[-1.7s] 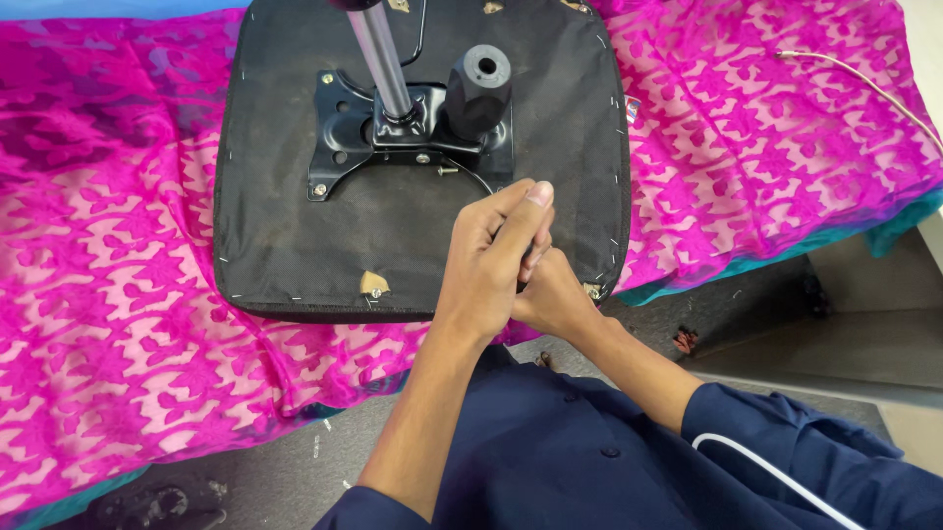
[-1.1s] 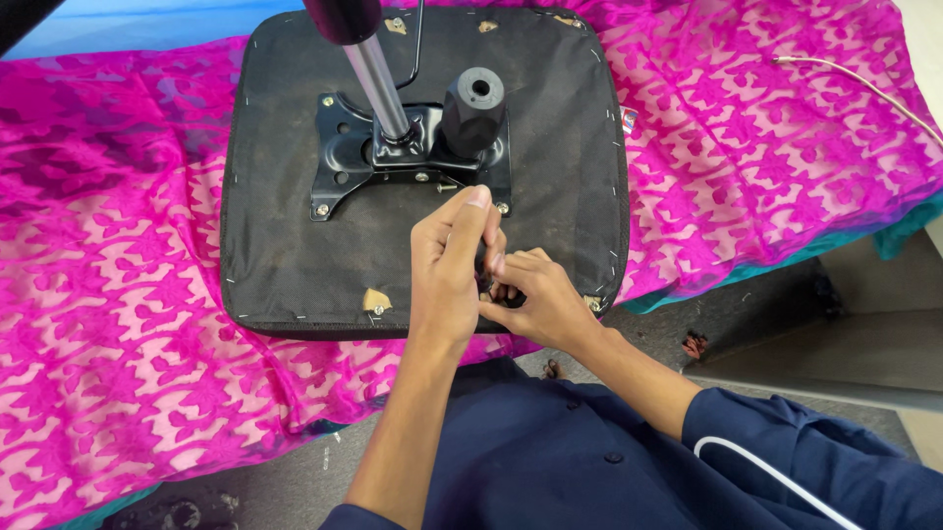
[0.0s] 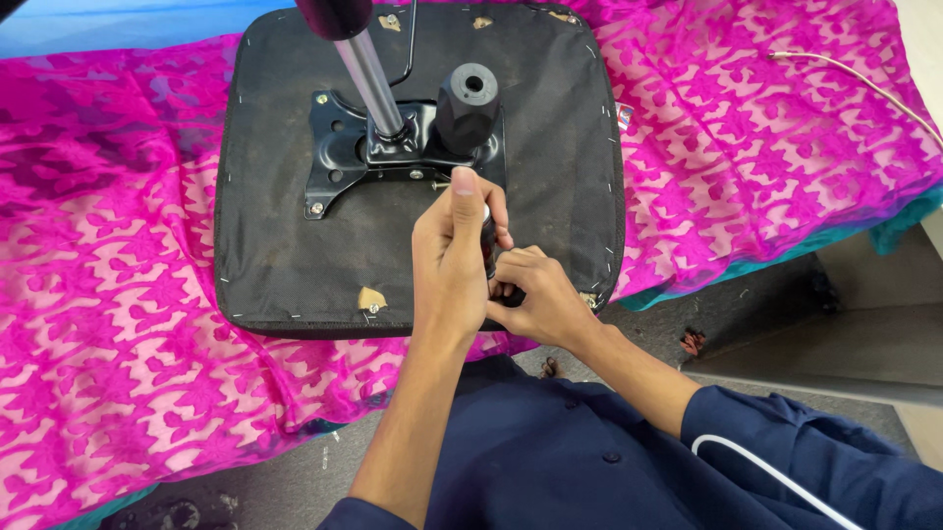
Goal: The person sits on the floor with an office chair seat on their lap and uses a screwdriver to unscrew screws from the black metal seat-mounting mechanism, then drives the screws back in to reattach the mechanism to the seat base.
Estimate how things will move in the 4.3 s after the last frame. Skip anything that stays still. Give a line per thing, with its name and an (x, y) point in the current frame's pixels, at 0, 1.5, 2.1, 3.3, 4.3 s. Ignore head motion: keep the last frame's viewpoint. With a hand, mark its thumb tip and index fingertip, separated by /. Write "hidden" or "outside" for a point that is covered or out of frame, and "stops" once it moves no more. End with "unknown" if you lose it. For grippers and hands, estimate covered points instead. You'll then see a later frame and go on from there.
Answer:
red and black screwdriver: (488, 240) (501, 240) (486, 225) (486, 224) (498, 220)
left hand: (462, 171)/(499, 224) (501, 187)/(522, 178) (529, 206)/(518, 184) (472, 172)/(490, 143) (493, 191)/(509, 169)
right hand: (485, 305)/(502, 295) (485, 298)/(500, 286) (491, 298)/(502, 283) (483, 298)/(505, 284) (487, 298)/(493, 278)

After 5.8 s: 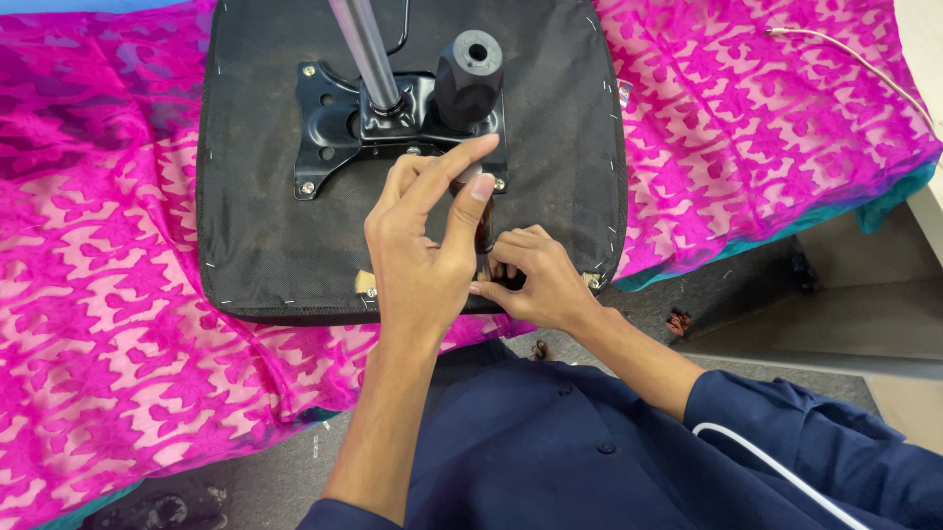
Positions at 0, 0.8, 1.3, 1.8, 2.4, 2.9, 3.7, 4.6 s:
left hand: (486, 182)/(484, 144) (526, 206)/(519, 175) (466, 210)/(484, 188) (514, 195)/(505, 158) (519, 192)/(499, 175) (470, 172)/(491, 149) (486, 170)/(492, 142) (497, 181)/(497, 141)
right hand: (472, 292)/(504, 277) (486, 279)/(491, 258) (477, 291)/(502, 276) stops

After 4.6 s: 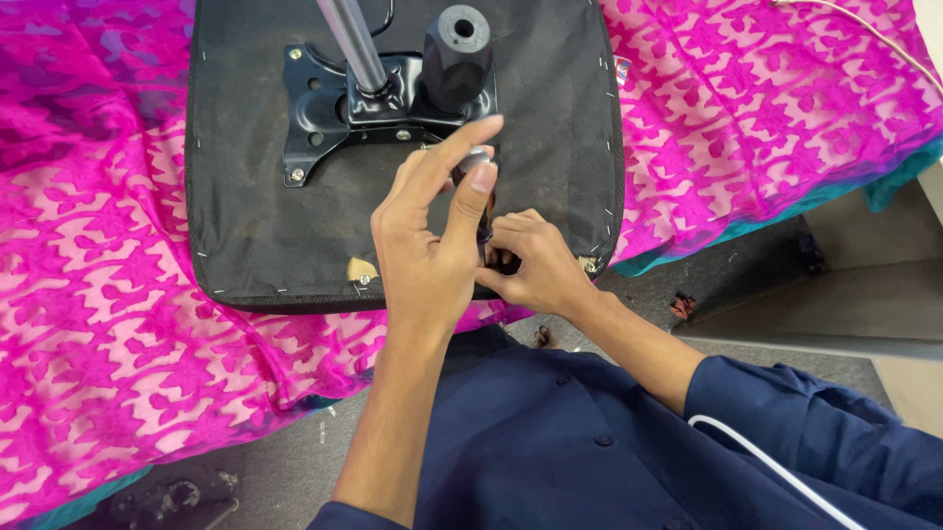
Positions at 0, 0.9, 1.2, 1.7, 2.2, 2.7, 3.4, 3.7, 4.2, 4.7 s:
red and black screwdriver: (485, 209) (468, 204) (484, 207) (479, 205) (489, 196) (471, 214) (448, 201) (458, 201) (463, 194) (478, 207)
left hand: (490, 163)/(489, 122) (495, 190)/(494, 170) (520, 197)/(512, 163) (509, 191)/(510, 163) (503, 175)/(504, 140) (519, 188)/(502, 175) (480, 178)/(478, 156) (501, 181)/(490, 148) (490, 178)/(488, 146) (481, 162)/(493, 124)
right hand: (475, 275)/(501, 262) (481, 273)/(485, 253) (479, 266)/(486, 248) (481, 271)/(483, 250) (481, 274)/(490, 258) (476, 273)/(479, 252) (468, 281)/(492, 267) stops

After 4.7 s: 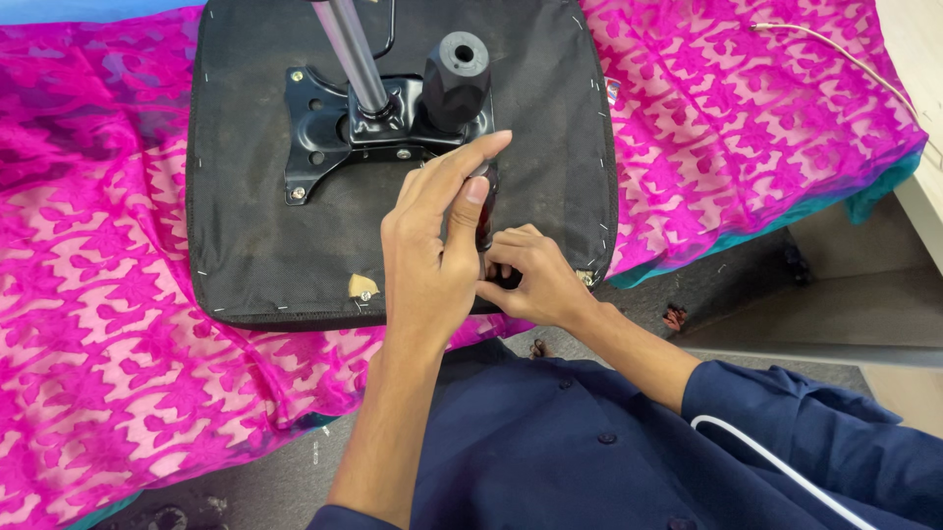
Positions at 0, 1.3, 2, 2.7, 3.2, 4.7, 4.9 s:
left hand: (486, 175)/(498, 139) (481, 193)/(495, 171) (508, 201)/(506, 182) (505, 202)/(499, 185) (514, 206)/(507, 188) (461, 176)/(466, 147) (469, 184)/(480, 169)

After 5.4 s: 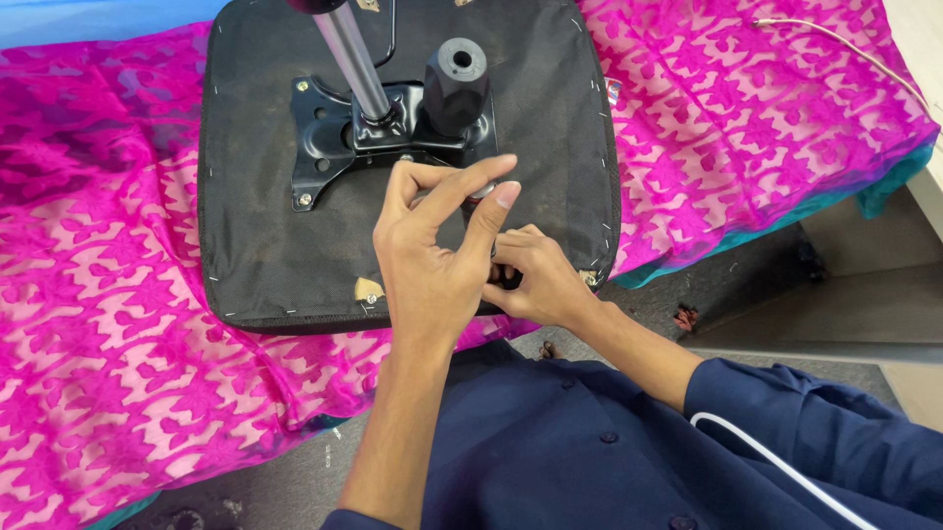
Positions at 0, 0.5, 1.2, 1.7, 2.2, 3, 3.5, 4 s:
red and black screwdriver: (477, 212) (492, 226) (478, 228) (482, 225) (468, 221) (481, 222) (512, 218) (483, 220)
left hand: (518, 195)/(503, 160) (538, 206)/(527, 186) (509, 208)/(502, 202) (492, 180)/(496, 158) (516, 207)/(497, 188) (479, 200)/(493, 170) (562, 194)/(558, 162) (512, 163)/(512, 242)
right hand: (478, 289)/(492, 274) (487, 288)/(481, 257) (477, 287)/(480, 263) (470, 288)/(484, 273) (471, 290)/(480, 268) (480, 286)/(499, 274) (477, 262)/(482, 222) (476, 280)/(480, 242)

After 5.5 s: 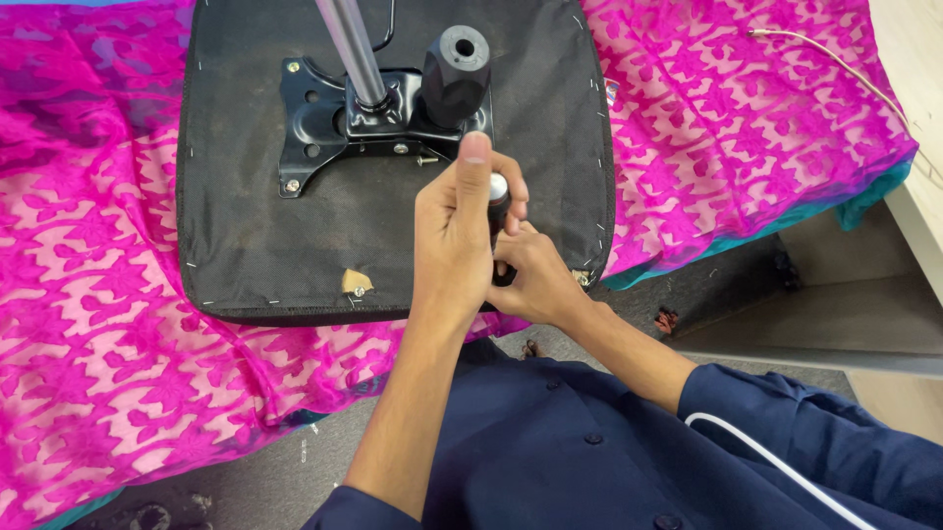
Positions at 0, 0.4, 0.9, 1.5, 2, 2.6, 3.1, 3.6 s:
red and black screwdriver: (498, 211) (468, 206) (482, 209) (459, 211) (466, 214) (480, 190) (627, 144) (722, 153)
left hand: (470, 144)/(518, 203) (502, 157)/(503, 198) (522, 173)/(513, 189) (490, 151)/(488, 234) (458, 110)/(476, 189) (432, 85)/(477, 142) (568, 141)/(571, 131) (592, 247)/(584, 243)
right hand: (479, 283)/(486, 269) (477, 282)/(473, 258) (475, 284)/(485, 265) (476, 284)/(491, 268) (464, 287)/(488, 272) (502, 251)/(492, 175) (595, 173)/(614, 119) (688, 171)/(714, 133)

